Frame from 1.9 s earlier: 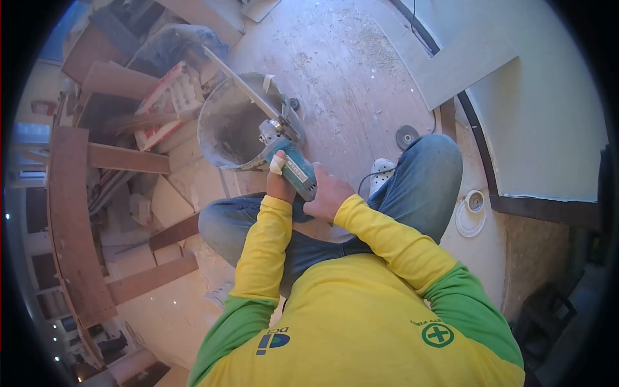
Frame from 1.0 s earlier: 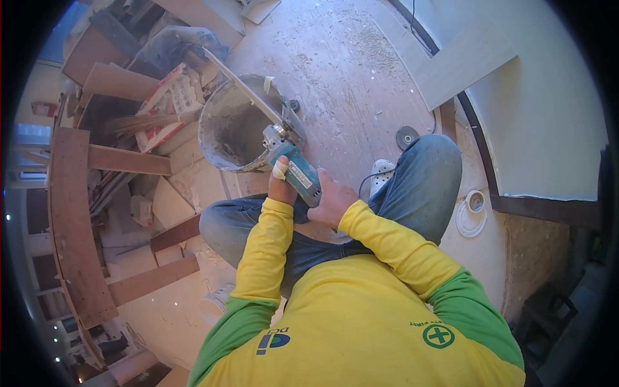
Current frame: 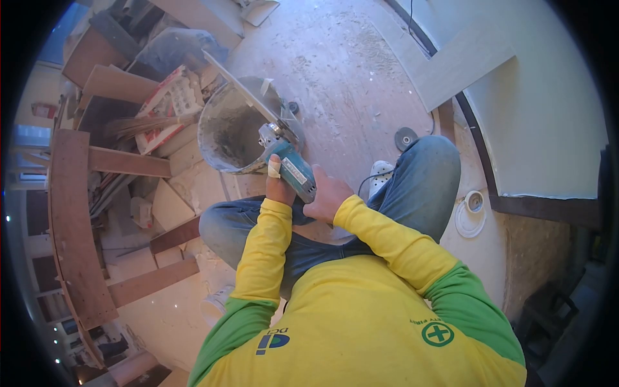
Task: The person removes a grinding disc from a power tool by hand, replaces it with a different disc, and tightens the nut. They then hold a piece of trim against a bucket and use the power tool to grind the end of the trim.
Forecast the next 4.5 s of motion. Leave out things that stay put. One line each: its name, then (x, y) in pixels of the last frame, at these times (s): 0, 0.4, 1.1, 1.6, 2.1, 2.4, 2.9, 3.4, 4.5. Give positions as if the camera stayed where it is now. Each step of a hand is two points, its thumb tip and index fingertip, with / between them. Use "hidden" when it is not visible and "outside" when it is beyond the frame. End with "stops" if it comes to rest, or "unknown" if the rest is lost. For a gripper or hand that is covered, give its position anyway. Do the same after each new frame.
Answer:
teal angle grinder: (287, 163) (275, 148) (275, 149) (279, 152) (279, 154) (281, 154) (283, 158) (287, 163) (288, 163)
left hand: (267, 153)/(291, 144) (271, 153)/(290, 144) stops
right hand: (310, 203)/(318, 166) (296, 188)/(303, 153) (296, 190)/(305, 156) (299, 193)/(309, 160) (300, 193)/(308, 160) (301, 194)/(310, 160) (305, 199)/(313, 163) (309, 203)/(318, 165) (309, 205)/(318, 167)

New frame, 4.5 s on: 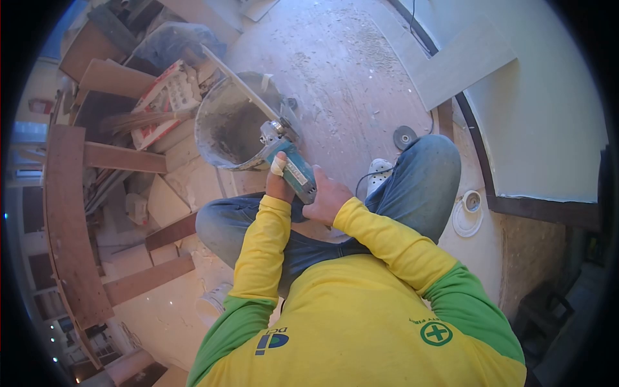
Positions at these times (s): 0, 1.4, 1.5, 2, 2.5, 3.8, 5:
teal angle grinder: (288, 162) (289, 163) (289, 165) (287, 161) (279, 158) stops
left hand: (276, 151)/(291, 143) (277, 150)/(292, 144) (279, 150)/(294, 145) (275, 150)/(290, 142) (266, 149)/(280, 136) (261, 143)/(282, 136) (263, 143)/(284, 135)
right hand: (309, 204)/(319, 166) (308, 206)/(318, 167) (308, 207)/(318, 169) (306, 203)/(315, 166) (301, 200)/(311, 158) (296, 192)/(304, 157) (297, 191)/(308, 155)

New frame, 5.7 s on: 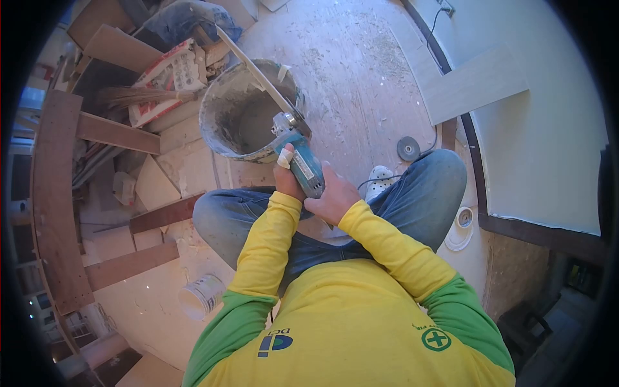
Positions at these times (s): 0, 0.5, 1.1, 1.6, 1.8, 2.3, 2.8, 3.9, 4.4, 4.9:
teal angle grinder: (298, 155) (300, 153) (272, 152) (282, 152) (286, 145) (280, 125) (276, 126) (279, 131) (285, 136) (290, 145)
left hand: (283, 142)/(301, 139) (287, 142)/(305, 140) (259, 150)/(283, 146) (264, 150)/(288, 150) (269, 138)/(291, 137) (262, 116)/(284, 114) (259, 115)/(285, 114) (263, 121)/(288, 118) (267, 128)/(292, 124) (274, 135)/(297, 134)
right hand: (311, 198)/(326, 161) (314, 194)/(327, 159) (303, 200)/(307, 158) (304, 201)/(308, 157) (307, 193)/(313, 151) (292, 168)/(306, 131) (284, 165)/(302, 127) (287, 170)/(300, 139) (292, 178)/(308, 139) unknown

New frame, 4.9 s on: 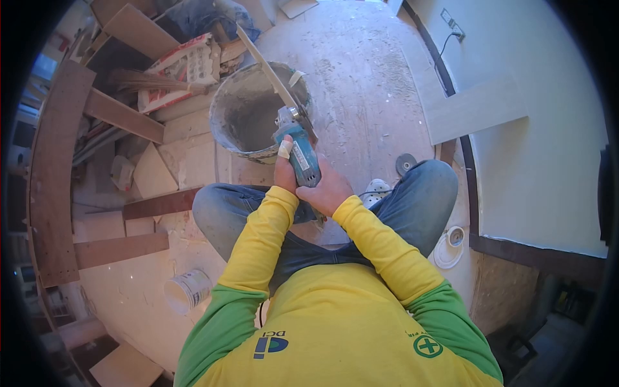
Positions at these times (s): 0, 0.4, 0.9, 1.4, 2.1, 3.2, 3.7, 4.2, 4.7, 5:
teal angle grinder: (297, 145) (300, 150) (304, 155) (258, 129) (266, 116) (300, 146) (301, 149) stops
left hand: (283, 134)/(305, 136) (284, 139)/(308, 140) (289, 143)/(311, 144) (239, 117)/(270, 119) (248, 109)/(272, 113) (291, 136)/(309, 140) (292, 138)/(308, 140) (292, 140)/(309, 142) stops

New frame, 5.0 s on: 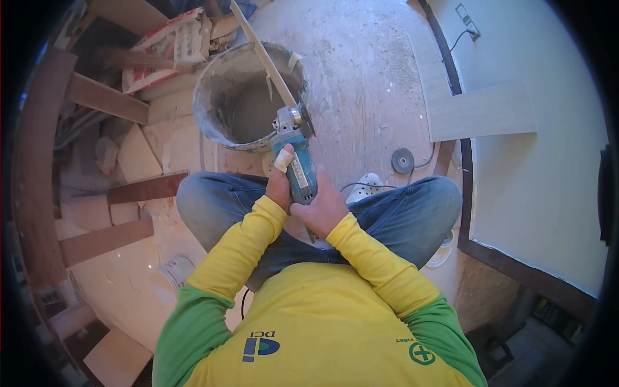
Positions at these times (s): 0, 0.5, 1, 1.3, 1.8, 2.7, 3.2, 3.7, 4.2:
teal angle grinder: (295, 154) (268, 88) (260, 86) (261, 89) (262, 94) (265, 99) (267, 102) (268, 105) (271, 102)
left hand: (284, 143)/(304, 145) (256, 74)/(278, 79) (247, 75)/(270, 79) (249, 79)/(271, 82) (251, 83)/(272, 87) (256, 89)/(273, 93) (257, 92)/(275, 94) (260, 94)/(276, 98) (233, 89)/(266, 85)
right hand: (298, 202)/(315, 165) (272, 133)/(290, 102) (262, 127)/(286, 93) (262, 131)/(286, 96) (264, 136)/(287, 99) (269, 144)/(284, 115) unknown

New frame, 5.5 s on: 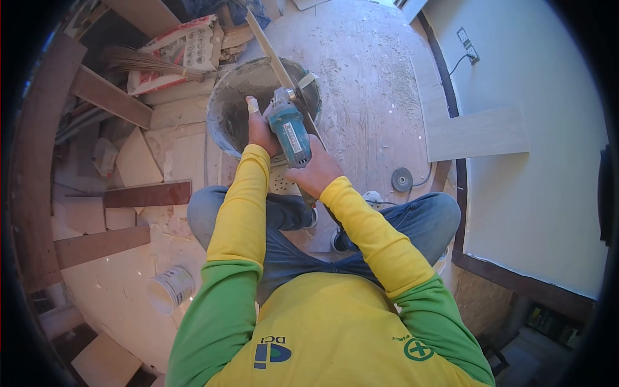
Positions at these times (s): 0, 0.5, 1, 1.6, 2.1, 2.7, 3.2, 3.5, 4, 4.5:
teal angle grinder: (289, 127) (292, 132) (291, 130) (290, 129) (291, 130) (297, 125) (268, 147) (245, 157) (240, 132) (253, 104)
left hand: (247, 95)/(288, 95) (250, 94)/(290, 96) (249, 95)/(291, 97) (248, 96)/(289, 95) (247, 96)/(288, 96) (225, 111)/(250, 107) (260, 152)/(278, 145) (231, 165)/(260, 161) (206, 135)/(240, 131) (226, 94)/(251, 101)
right hand: (293, 169)/(310, 138) (297, 175)/(312, 148) (295, 174)/(314, 142) (296, 172)/(314, 140) (297, 172)/(313, 144) (309, 172)/(327, 133) (291, 206)/(298, 149) (281, 225)/(280, 156) (287, 210)/(288, 141) (281, 186)/(289, 127)

